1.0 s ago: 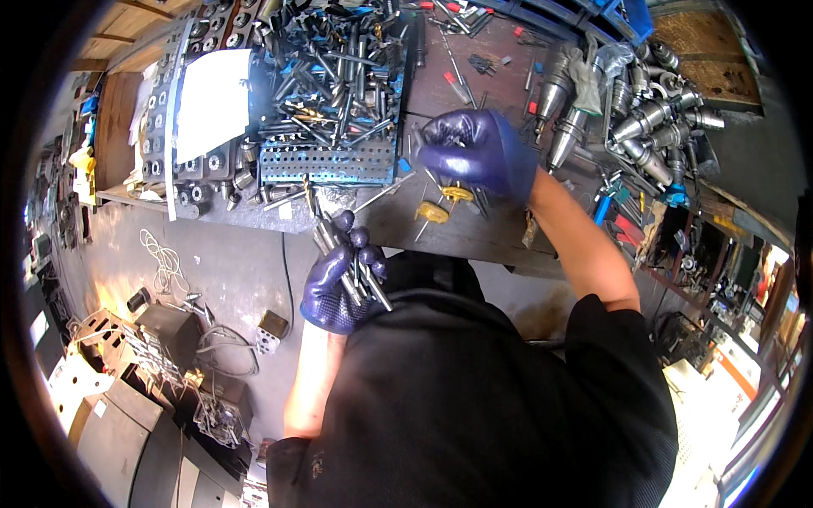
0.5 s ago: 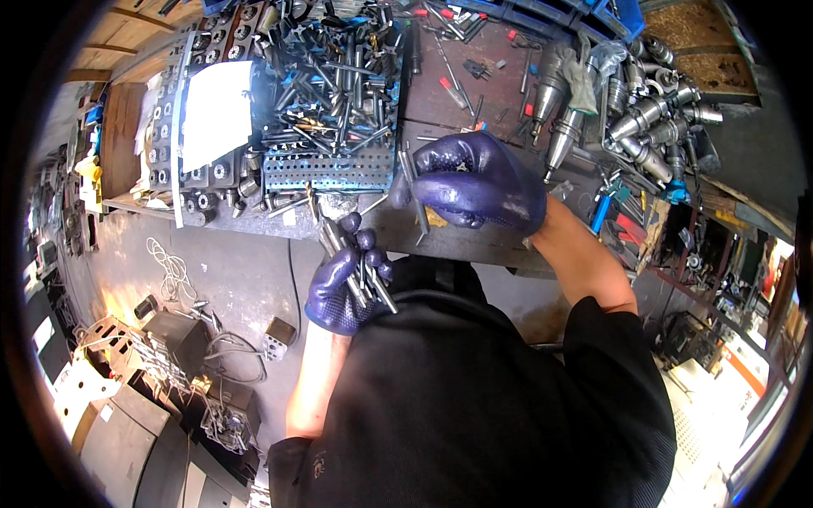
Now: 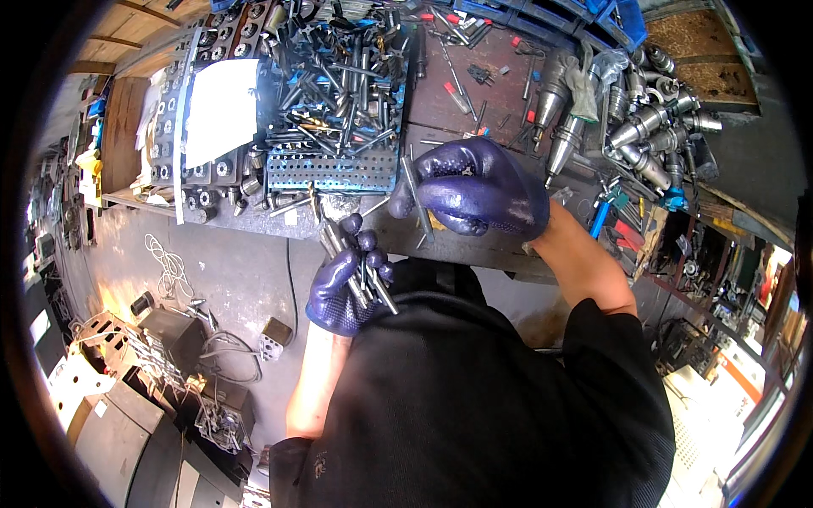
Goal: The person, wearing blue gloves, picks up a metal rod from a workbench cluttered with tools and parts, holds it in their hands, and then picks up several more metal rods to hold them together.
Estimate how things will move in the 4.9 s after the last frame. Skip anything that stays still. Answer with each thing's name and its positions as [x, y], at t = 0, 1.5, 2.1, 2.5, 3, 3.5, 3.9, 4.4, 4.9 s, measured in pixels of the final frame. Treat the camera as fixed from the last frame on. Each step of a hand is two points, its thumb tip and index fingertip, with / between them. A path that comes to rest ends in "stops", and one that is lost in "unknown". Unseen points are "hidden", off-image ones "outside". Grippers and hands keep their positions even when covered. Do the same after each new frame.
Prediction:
bundle of metal rods: hidden [327, 224] [355, 256] [351, 258] [354, 259] [349, 258] [347, 263] [353, 259] [357, 253]
gray steel rod: [417, 197] [337, 229] hidden hidden hidden hidden hidden hidden hidden
yellow T-handle wrench: [459, 201] [459, 201] [451, 203] [488, 127] [488, 110] stops
short gold-tipped metal rod: hidden [441, 187] [441, 187] [441, 187] [441, 187] [441, 187] [441, 187] [467, 188] [489, 172]
right hand: [421, 191]/[403, 200] [365, 275]/[354, 232] [464, 208]/[455, 186] [497, 134]/[500, 117] [446, 141]/[445, 140] [496, 46]/[495, 50] [476, 81]/[488, 81] [458, 206]/[469, 201] [489, 185]/[502, 174]

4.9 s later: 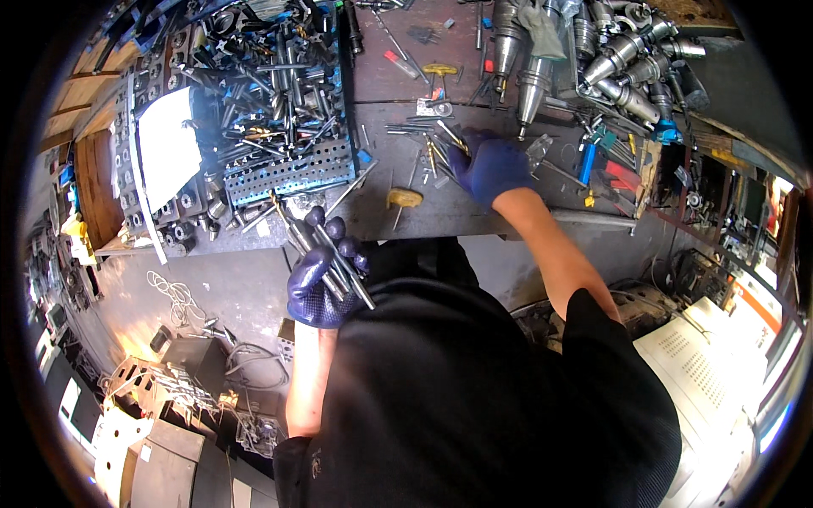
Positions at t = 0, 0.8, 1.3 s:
bundle of metal rods: [324, 255] [328, 257] [360, 278]
short gold-tipped metal rod: [452, 136] [435, 135] [461, 121]
gold and silver drill bit: [431, 157] [436, 156] [482, 134]
left hand: [317, 256]/[315, 210] [319, 257]/[316, 211] [353, 276]/[346, 230]
right hand: [457, 148]/[471, 134] [447, 150]/[451, 140] [453, 134]/[454, 130]

